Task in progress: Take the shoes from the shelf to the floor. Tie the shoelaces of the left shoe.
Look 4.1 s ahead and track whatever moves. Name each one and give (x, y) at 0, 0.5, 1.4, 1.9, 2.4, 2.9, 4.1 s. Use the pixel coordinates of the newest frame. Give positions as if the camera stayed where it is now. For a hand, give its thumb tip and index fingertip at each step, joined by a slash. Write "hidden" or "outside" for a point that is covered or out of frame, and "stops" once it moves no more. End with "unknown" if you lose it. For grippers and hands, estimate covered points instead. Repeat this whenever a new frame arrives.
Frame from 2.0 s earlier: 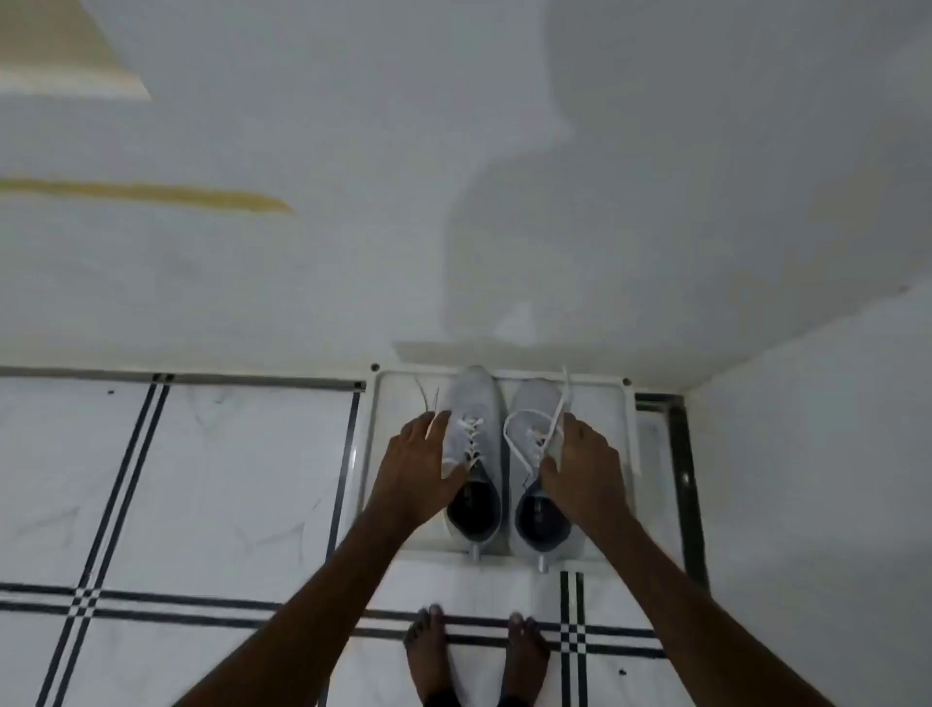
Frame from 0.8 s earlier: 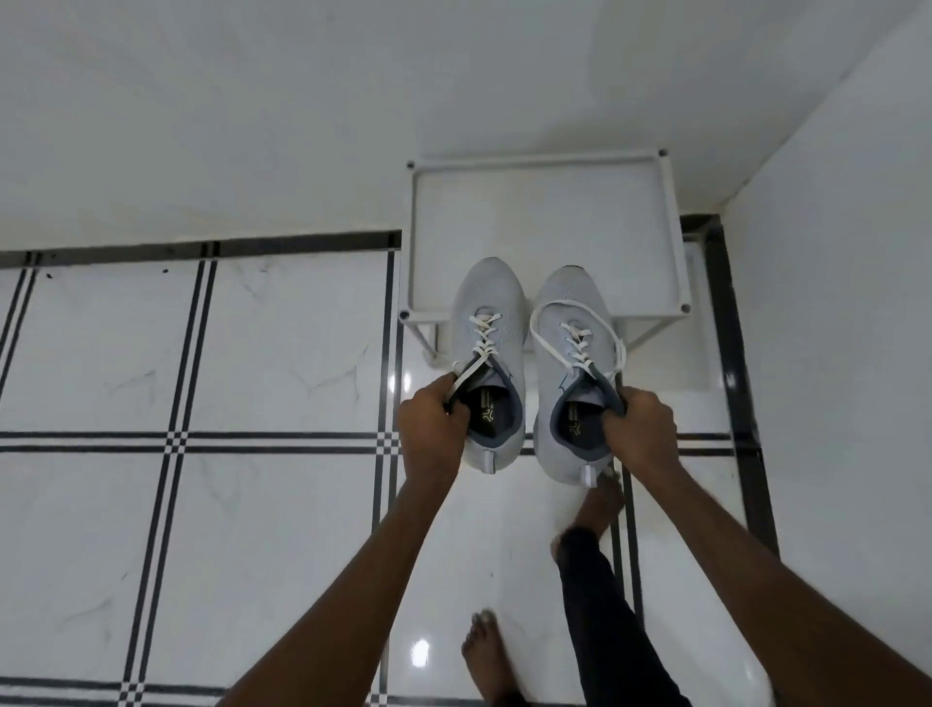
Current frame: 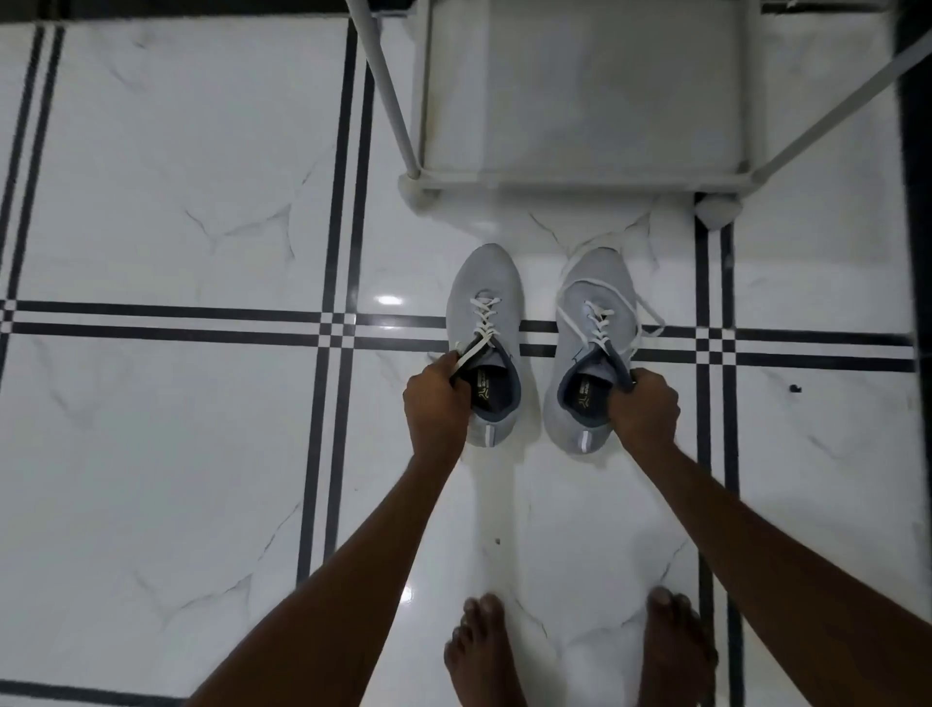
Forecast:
gray sneaker with white laces: (485, 344) (446, 336) (433, 342) (437, 339) (440, 339) (436, 346) (437, 354)
left hand: (451, 383)/(462, 362) (431, 374)/(422, 353) (402, 310)/(403, 295) (421, 350)/(412, 346) (422, 352)/(418, 344) (363, 333)/(347, 349) (439, 329)/(448, 325)
right hand: (620, 395)/(617, 395) (511, 359)/(523, 320) (439, 318)/(440, 328) (542, 260)/(536, 263) (469, 336)/(457, 327) (495, 323)/(493, 310) (437, 280)/(429, 285)

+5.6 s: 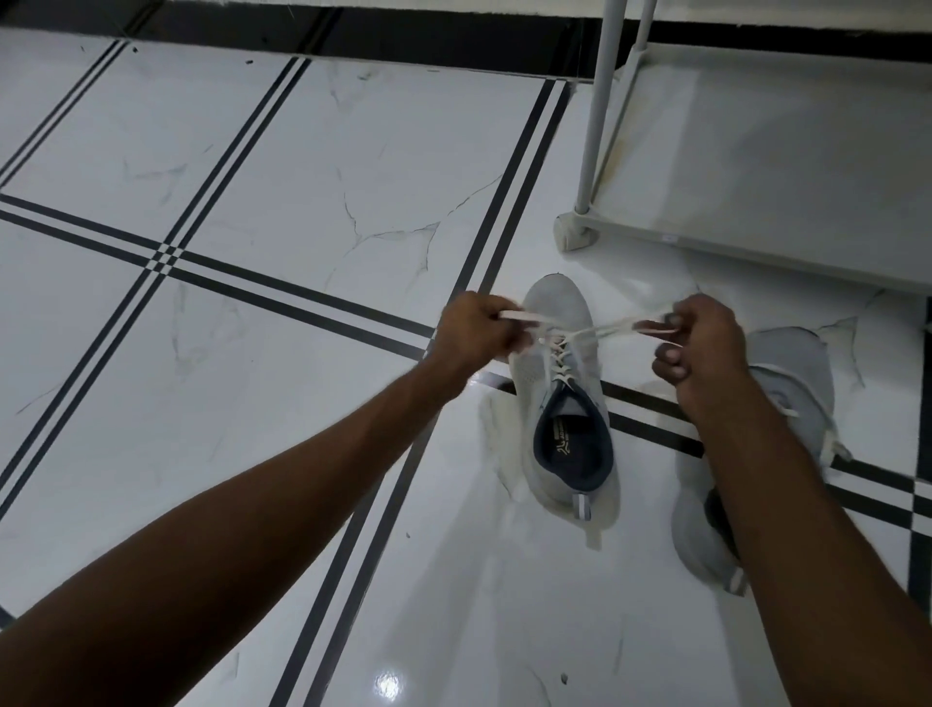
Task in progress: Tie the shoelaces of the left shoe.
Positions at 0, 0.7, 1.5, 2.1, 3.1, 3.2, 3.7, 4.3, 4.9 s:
left hand: (516, 325)/(526, 324) (549, 383)/(545, 371) (523, 400)/(528, 396) (521, 399)/(538, 400) (558, 343)/(562, 343) (564, 343)/(562, 349) (545, 376)/(550, 373) (561, 375)/(557, 383) (527, 386)/(519, 381)
right hand: (674, 317)/(676, 325) (583, 389)/(573, 388) (576, 404)/(567, 397) (591, 401)/(588, 408) (578, 364)/(574, 363) (571, 357)/(569, 355) (559, 357)/(552, 346) (571, 379)/(573, 380) (596, 384)/(598, 386)

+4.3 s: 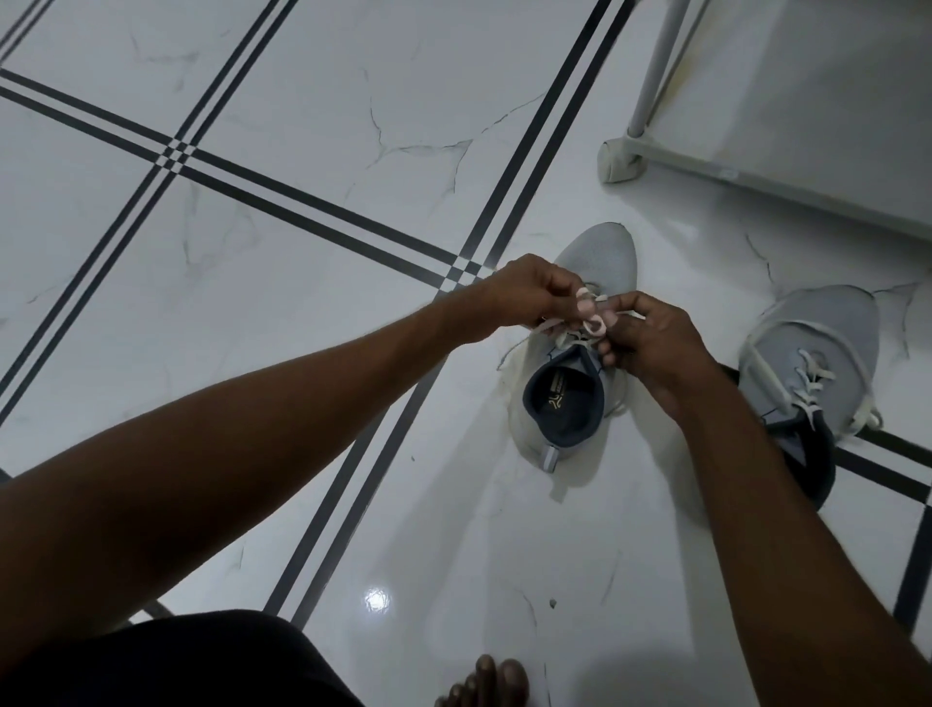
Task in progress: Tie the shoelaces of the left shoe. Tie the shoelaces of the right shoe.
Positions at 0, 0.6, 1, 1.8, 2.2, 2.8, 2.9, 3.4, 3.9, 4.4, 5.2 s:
left hand: (590, 309)/(585, 318) (552, 320)/(543, 313) (570, 291)/(580, 292) (550, 298)/(559, 304) (541, 333)/(540, 339) (556, 294)/(549, 253) (578, 330)/(574, 308) (720, 351)/(714, 357) (761, 396)/(759, 393) (694, 366)/(689, 371) (728, 373)/(725, 368)
right hand: (599, 316)/(602, 317) (624, 325)/(626, 327) (627, 294)/(627, 282) (621, 304)/(629, 290) unknown

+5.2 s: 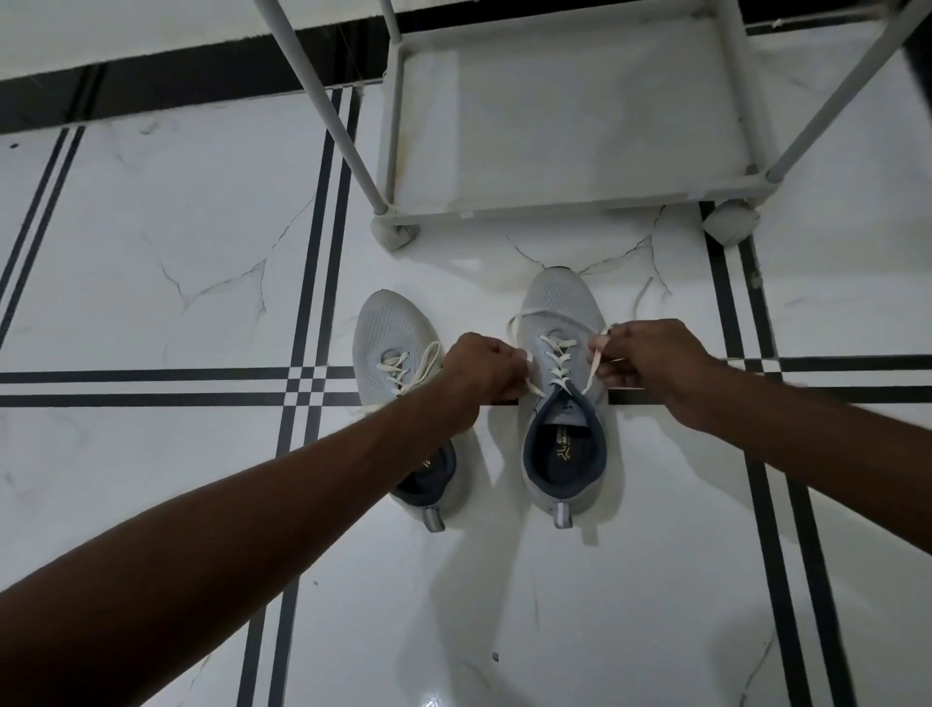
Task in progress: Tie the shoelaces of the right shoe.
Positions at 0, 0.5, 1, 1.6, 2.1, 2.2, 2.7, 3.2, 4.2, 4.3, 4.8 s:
left hand: (529, 374)/(526, 370) (589, 356)/(577, 370) (546, 318)/(556, 337) (520, 323)/(531, 318) (491, 352)/(478, 360) (499, 359)/(467, 328) (537, 389)/(536, 380) (502, 400)/(505, 396) (548, 362)/(565, 346) (548, 358)/(560, 346) (565, 353)/(572, 364)
right hand: (595, 346)/(595, 354) (578, 312)/(570, 318) (577, 343)/(553, 348) (600, 333)/(593, 344) (638, 365)/(627, 345) (603, 372)/(580, 357) (589, 388)/(581, 386) (620, 391)/(615, 394) (574, 351)/(559, 339) (574, 351)/(555, 335) (559, 362)/(561, 341)

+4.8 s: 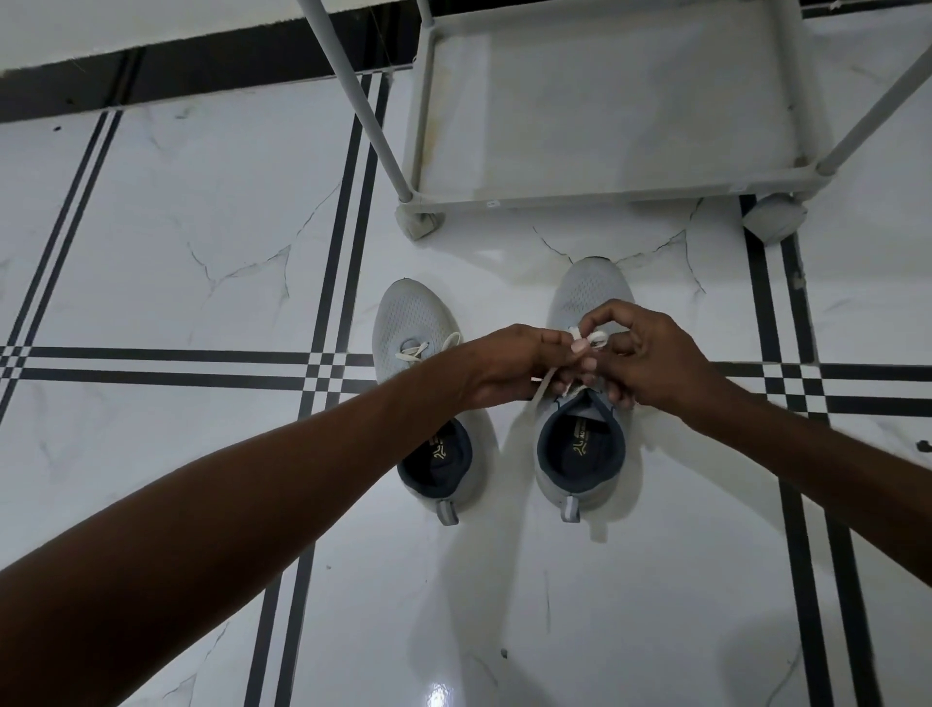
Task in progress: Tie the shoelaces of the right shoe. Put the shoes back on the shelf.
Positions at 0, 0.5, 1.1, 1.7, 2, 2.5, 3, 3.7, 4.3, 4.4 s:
gray sneaker with white laces: (425, 395) (425, 395) (425, 395) (425, 395) (425, 395) (425, 395) (425, 395) (451, 391) (395, 297) (338, 222)
gray sneaker with white laces: (584, 386) (584, 386) (584, 386) (575, 377) (577, 376) (581, 382) (575, 380) (544, 377) (567, 306) (581, 267)
left hand: (586, 351)/(592, 362) (569, 369)/(564, 363) (523, 380)/(520, 385) (540, 332)/(540, 341) (547, 341)/(562, 350) (553, 376)/(549, 396) (509, 347)/(515, 334) (435, 432)/(416, 397) (399, 387)/(388, 313) (357, 359)/(352, 264)
right hand: (579, 361)/(582, 339) (596, 356)/(588, 357) (609, 363)/(602, 365) (591, 332)/(577, 326) (592, 328)/(583, 335) (591, 341)/(590, 346) (575, 343)/(586, 327) (557, 427)/(569, 386) (601, 372)/(601, 308) (626, 343)/(622, 265)

